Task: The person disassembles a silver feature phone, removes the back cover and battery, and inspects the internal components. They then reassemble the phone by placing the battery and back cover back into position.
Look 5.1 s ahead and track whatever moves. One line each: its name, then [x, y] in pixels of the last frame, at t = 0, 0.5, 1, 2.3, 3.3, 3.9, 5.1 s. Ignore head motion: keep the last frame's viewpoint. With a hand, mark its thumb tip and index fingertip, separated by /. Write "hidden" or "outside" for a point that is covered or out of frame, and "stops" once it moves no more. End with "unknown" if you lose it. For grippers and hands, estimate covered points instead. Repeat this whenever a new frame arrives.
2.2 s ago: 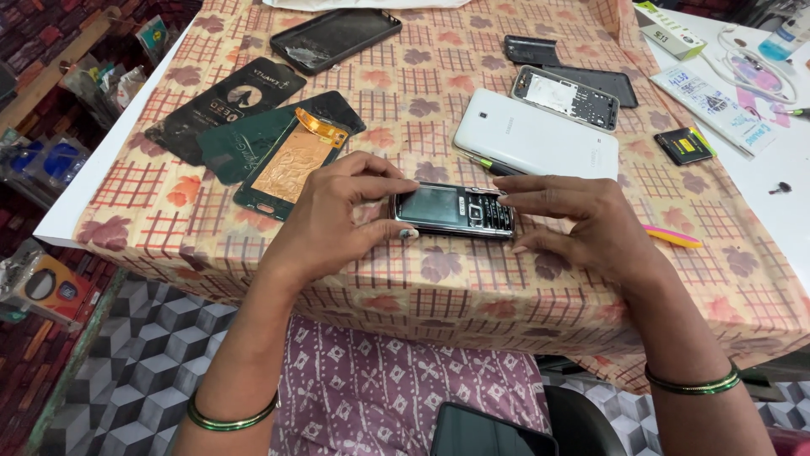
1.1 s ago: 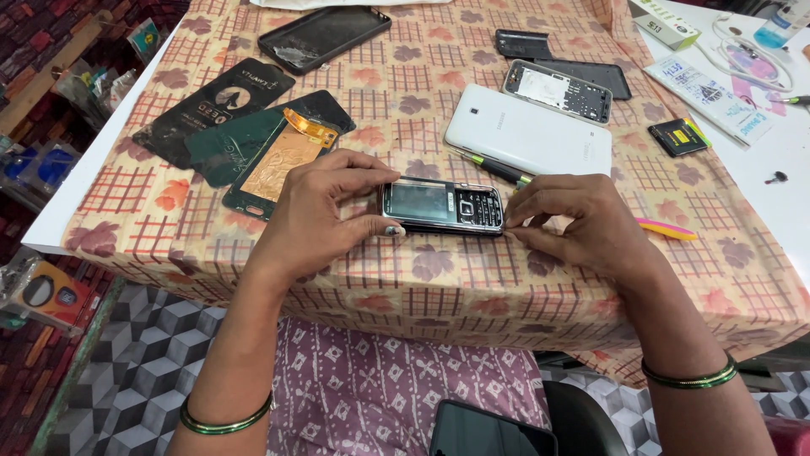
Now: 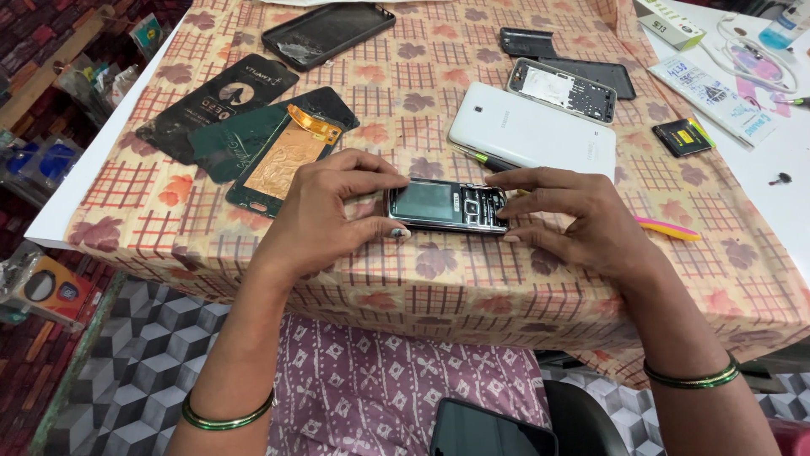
black keypad feature phone: [448, 206] [449, 207] [447, 209] [444, 209] [447, 208] [447, 211] [462, 223]
silver phone front cover frame: [448, 205] [448, 205] [446, 208] [444, 208] [447, 206] [447, 208] [453, 222]
left hand: [399, 230]/[404, 181] [398, 230]/[405, 185] [397, 230]/[404, 183] [401, 228]/[404, 186] [406, 230]/[411, 185] [396, 223]/[413, 178] [457, 255]/[476, 203]

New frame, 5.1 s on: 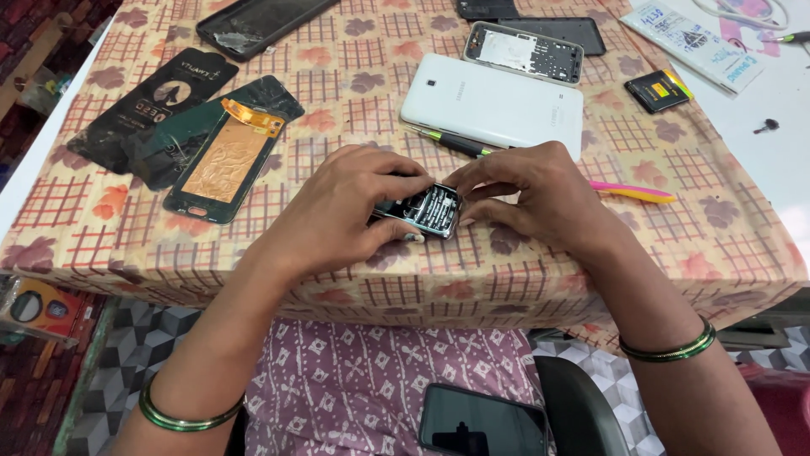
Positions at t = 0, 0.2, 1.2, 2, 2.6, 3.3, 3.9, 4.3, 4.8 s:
silver phone front cover frame: [402, 206] [403, 203] [390, 189] [394, 189] [397, 193] [400, 197] [401, 201] stops
left hand: [410, 240]/[425, 184] [410, 238]/[425, 176] [382, 225]/[412, 153] [392, 221]/[419, 157] [387, 229]/[419, 163] [401, 236]/[426, 179] [404, 240]/[432, 180] [410, 229]/[434, 177] [415, 234]/[436, 163]
right hand: [464, 212]/[460, 186] [464, 220]/[457, 186] [462, 224]/[456, 177] [456, 215]/[461, 192] [477, 184]/[465, 175] [464, 221]/[454, 200] [460, 224]/[459, 211] [457, 222]/[456, 209] [454, 219]/[451, 197]

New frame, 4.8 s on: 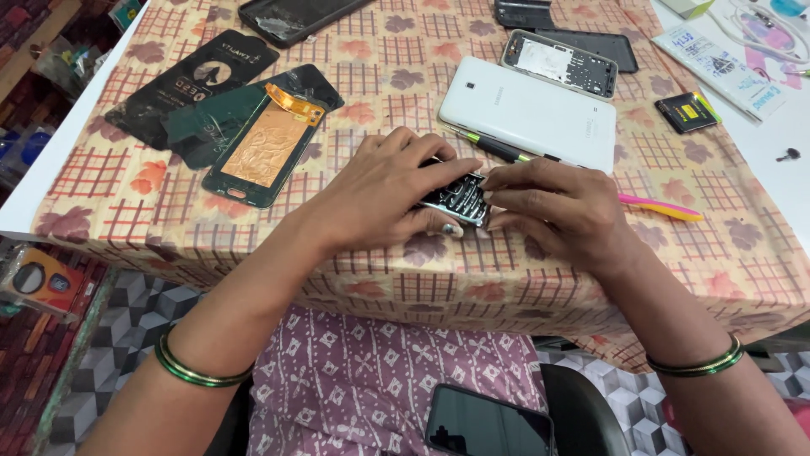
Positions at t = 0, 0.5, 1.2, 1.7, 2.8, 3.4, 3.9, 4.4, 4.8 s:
black keypad feature phone: [449, 199] [482, 185] [451, 174] [453, 178] [458, 136] [438, 137] [451, 148] [479, 166] [484, 166]
silver phone front cover frame: [442, 199] [479, 186] [448, 171] [452, 177] [458, 133] [438, 137] [451, 148] [479, 166] [485, 166]
left hand: [446, 231]/[474, 162] [483, 206]/[514, 153] [441, 218]/[464, 141] [451, 222]/[455, 140] [378, 154]/[430, 91] [380, 102]/[458, 97] [399, 107]/[471, 116] [443, 120]/[507, 138] [452, 126]/[510, 145]
right hand: [491, 219]/[491, 197] [516, 191]/[526, 175] [491, 226]/[502, 165] [490, 221]/[490, 156] [498, 190]/[523, 123] [473, 205]/[481, 167] [468, 229]/[483, 178] [469, 253]/[534, 91] [470, 245]/[537, 96]

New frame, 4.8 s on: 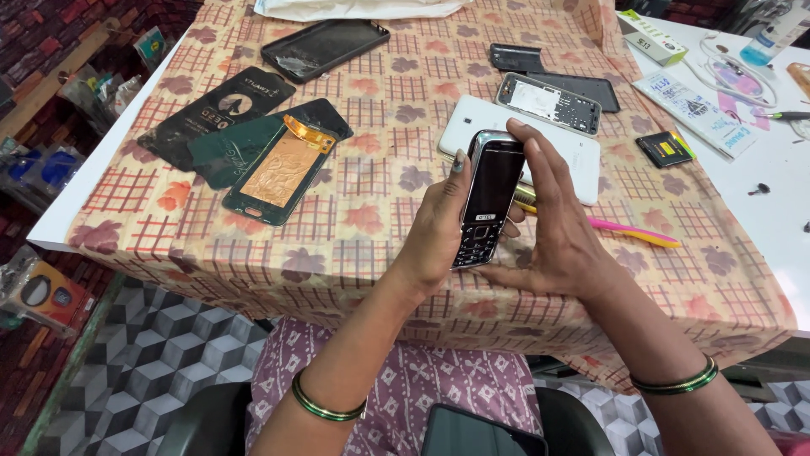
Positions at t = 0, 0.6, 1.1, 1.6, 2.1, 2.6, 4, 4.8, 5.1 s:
black keypad feature phone: [487, 199] [487, 201] [463, 192] [454, 191] [395, 190] [436, 189] [450, 189] [468, 199] [473, 205]
silver phone front cover frame: [489, 199] [488, 201] [464, 191] [475, 159] [445, 182] hidden [409, 176] stops
left hand: [459, 162]/[510, 180] [464, 165]/[508, 183] [423, 151]/[479, 158] [409, 156]/[463, 160] [333, 170]/[397, 138] [386, 156]/[452, 149] [411, 156]/[462, 159] [435, 156]/[490, 171] [443, 162]/[496, 179]
right hand: [474, 270]/[534, 141] [478, 273]/[531, 139] [478, 261]/[476, 205] [517, 208]/[526, 206] [482, 234]/[479, 221] [477, 247]/[485, 223] [477, 255]/[487, 230] [492, 229]/[490, 152] [496, 224]/[504, 148]

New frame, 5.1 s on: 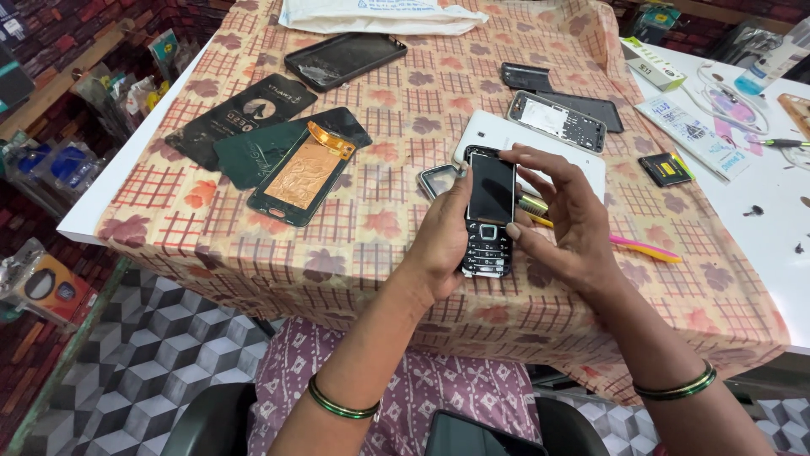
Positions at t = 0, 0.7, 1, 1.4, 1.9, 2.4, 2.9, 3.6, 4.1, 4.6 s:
black keypad feature phone: [489, 210] [495, 210] [493, 209] [470, 198] [417, 209] [443, 231] [497, 242] [494, 256] stops
left hand: [461, 169]/[510, 187] [472, 171]/[513, 191] [472, 170]/[511, 188] [433, 165]/[481, 173] [395, 197]/[410, 172] [443, 223]/[448, 205] [483, 264]/[441, 201] [454, 276]/[474, 224] [448, 281]/[468, 214] [448, 277]/[464, 213]
right hand: [511, 230]/[523, 158] [512, 232]/[520, 180] [494, 254]/[508, 189] [490, 258]/[490, 231] [506, 251]/[516, 216] [523, 217]/[512, 199] [532, 293]/[526, 239] [561, 293]/[554, 251] [558, 296]/[551, 261] [559, 284]/[553, 253]

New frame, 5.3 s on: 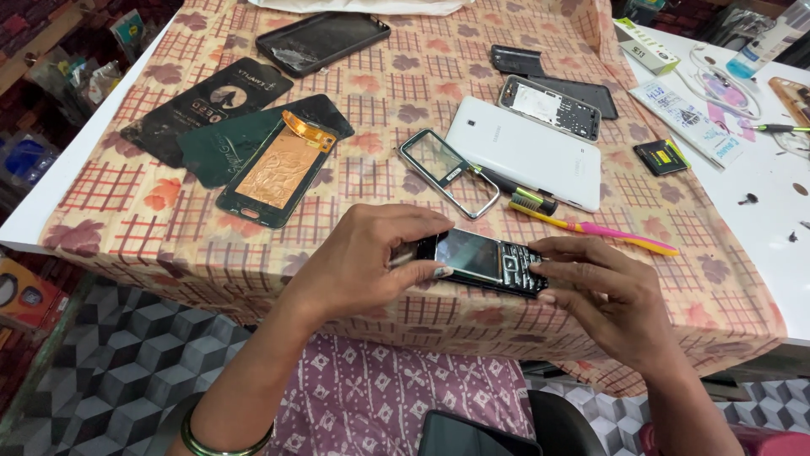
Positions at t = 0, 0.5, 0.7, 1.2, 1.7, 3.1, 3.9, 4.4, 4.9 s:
left hand: [437, 269]/[451, 226] [433, 293]/[454, 220] [428, 293]/[441, 215] [420, 274]/[432, 213] [422, 276]/[427, 214] [415, 279]/[431, 211] [425, 274]/[440, 236] [429, 277]/[447, 244] [434, 281]/[449, 246]
right hand: [547, 294]/[536, 266] [550, 294]/[541, 258] [522, 301]/[513, 261] [498, 279]/[491, 247] [503, 271]/[493, 243] [489, 293]/[469, 255] [557, 297]/[542, 260] [555, 296]/[538, 268] [545, 299]/[535, 266]

